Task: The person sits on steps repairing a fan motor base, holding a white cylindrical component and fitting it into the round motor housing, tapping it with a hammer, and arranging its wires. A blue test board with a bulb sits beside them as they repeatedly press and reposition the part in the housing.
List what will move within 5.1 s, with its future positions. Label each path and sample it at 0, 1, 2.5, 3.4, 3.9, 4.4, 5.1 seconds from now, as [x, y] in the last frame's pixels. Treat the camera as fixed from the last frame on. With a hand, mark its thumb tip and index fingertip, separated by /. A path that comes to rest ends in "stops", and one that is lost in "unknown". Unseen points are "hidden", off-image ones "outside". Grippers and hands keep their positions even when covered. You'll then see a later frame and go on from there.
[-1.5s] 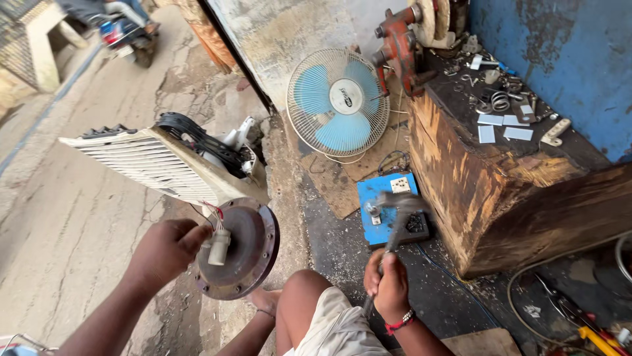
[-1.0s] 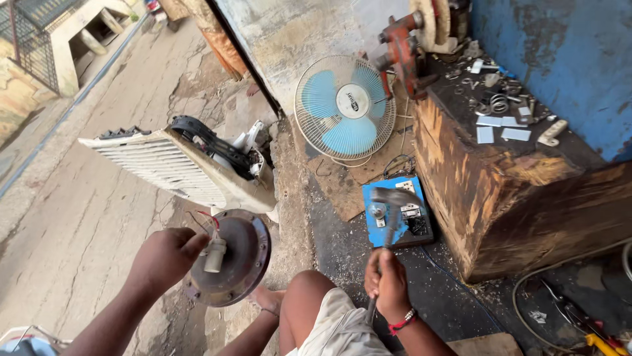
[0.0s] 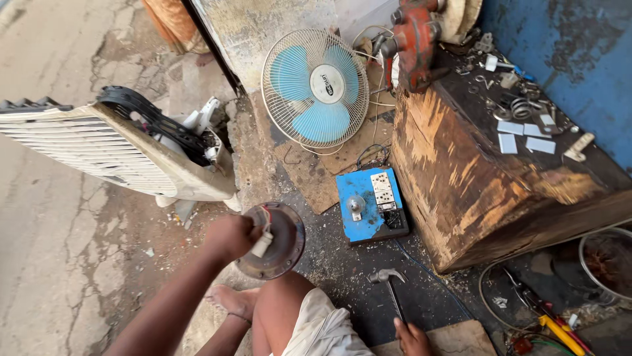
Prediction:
round brown fan motor with white capacitor: [271, 241] [307, 234] [304, 236] [300, 243] stops
claw hammer: [393, 295] [385, 268] hidden [333, 276] stops
left hand: [261, 229]/[248, 234] [298, 232]/[297, 233] [283, 245]/[277, 241] [285, 253]/[285, 256] stops
right hand: [391, 312]/[394, 332] [395, 299]/[392, 309] [333, 257]/[338, 244] [300, 231]/[305, 228] [296, 226]/[294, 219] [300, 231]/[302, 230] [303, 230]/[304, 228]

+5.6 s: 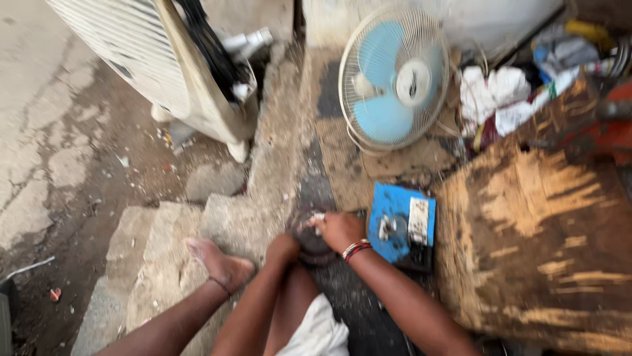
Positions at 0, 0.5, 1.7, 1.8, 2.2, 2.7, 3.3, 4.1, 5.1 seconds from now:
left hand: [297, 242]/[295, 244] [300, 236]/[289, 231] [299, 245]/[289, 243] [299, 247]/[291, 245] [301, 249]/[293, 249] [302, 250]/[293, 250] [298, 252]/[295, 250] [296, 255]/[294, 252] [316, 232]/[311, 223]
right hand: [314, 221]/[328, 226] [400, 331]/[413, 331] [313, 233]/[319, 228] [315, 233]/[320, 228] [312, 230]/[322, 229] [313, 223]/[323, 223] [322, 227]/[321, 223] [321, 227]/[325, 226] [386, 307]/[391, 295]

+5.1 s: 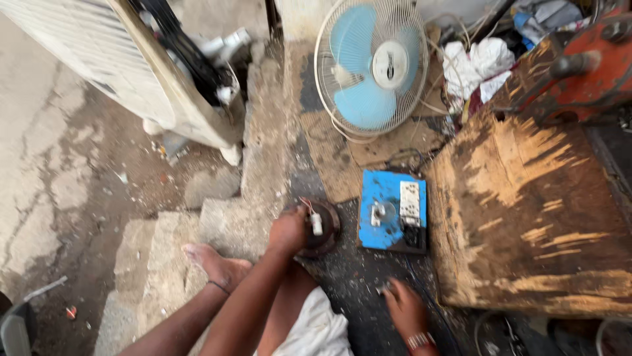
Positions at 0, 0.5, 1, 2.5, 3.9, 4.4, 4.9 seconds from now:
round brown fan motor with white capacitor: [315, 226] [313, 225] [311, 229] [309, 226] [295, 218] stops
claw hammer: [388, 295] hidden hidden [414, 304] [350, 225] [359, 171] [350, 181]
left hand: [308, 223]/[303, 215] [305, 218]/[304, 218] [303, 222]/[302, 221] [299, 220]/[299, 218] [283, 214]/[280, 214] stops

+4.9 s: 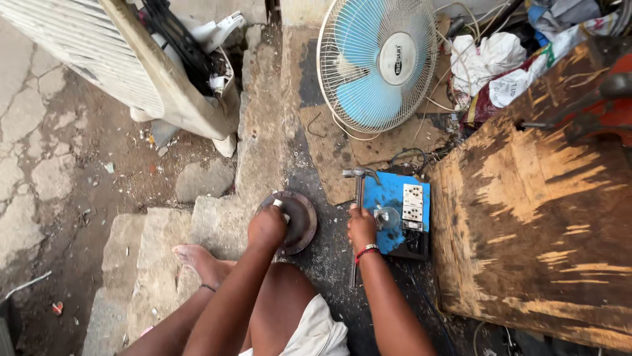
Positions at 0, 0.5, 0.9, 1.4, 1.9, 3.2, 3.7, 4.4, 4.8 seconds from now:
round brown fan motor with white capacitor: [290, 222] [287, 225] [305, 226] [326, 231] stops
claw hammer: [358, 196] [355, 280] [396, 331] [394, 349] stops
left hand: [278, 214]/[278, 214] [277, 213]/[277, 215] [301, 213]/[298, 222] [312, 222]/[302, 211] [298, 243]/[298, 238] [300, 257]/[301, 253] [302, 257]/[303, 253] [309, 258]/[308, 257] [309, 259]/[307, 258]
right hand: [346, 202]/[343, 212] [353, 292]/[359, 300] [391, 344]/[399, 347] [359, 266]/[366, 257] [324, 227]/[328, 224] [327, 227]/[330, 220] [326, 220]/[328, 218] [325, 208]/[333, 205] [331, 226]/[324, 217]

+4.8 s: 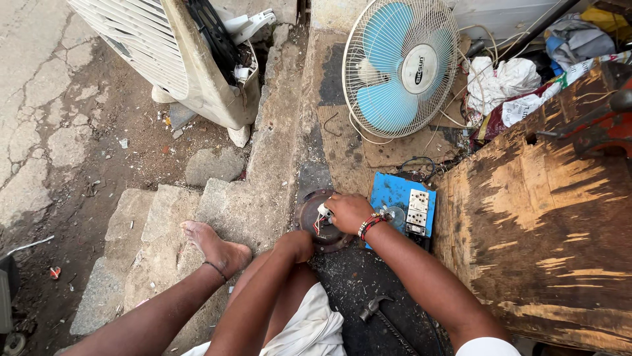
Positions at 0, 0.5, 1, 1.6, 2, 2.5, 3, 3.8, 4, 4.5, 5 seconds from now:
right hand: [334, 218]/[329, 209] [330, 214]/[332, 214] [322, 219]/[333, 217] [332, 215]/[328, 208] [328, 221]/[333, 214] [328, 217]/[333, 213] [320, 211]/[332, 211] [334, 213]/[334, 212] [333, 214]/[335, 213] [328, 220]/[337, 217] [375, 258]/[380, 256]

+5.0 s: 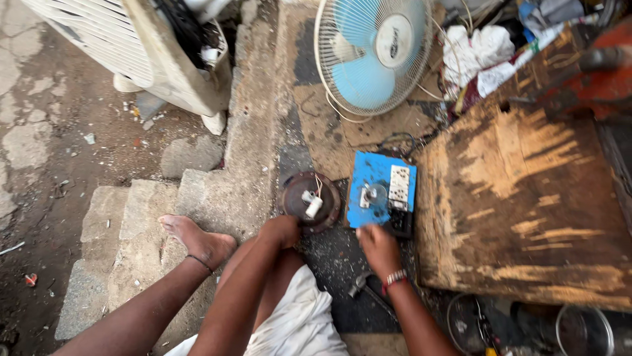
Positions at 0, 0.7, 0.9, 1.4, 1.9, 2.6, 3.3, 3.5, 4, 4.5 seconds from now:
claw hammer: [375, 296] [370, 294] [362, 288] [317, 258] [255, 250] [296, 266] [340, 284] [344, 285] [337, 279] [337, 279]
left hand: [294, 232]/[296, 229] [232, 242]/[227, 238] [251, 272]/[243, 251] [183, 311]/[165, 297] [157, 330]/[157, 321] [154, 329]/[152, 323] [178, 298]/[174, 291] [210, 271]/[204, 259] [290, 202]/[280, 191] [283, 188]/[273, 188]
right hand: [357, 233]/[362, 230] [363, 302]/[368, 305] [355, 294]/[357, 290] [326, 258]/[335, 265] [275, 254]/[282, 245] [255, 260]/[261, 252] [352, 280]/[359, 275] [355, 276]/[361, 272] [313, 191]/[321, 186] [307, 201]/[314, 199]

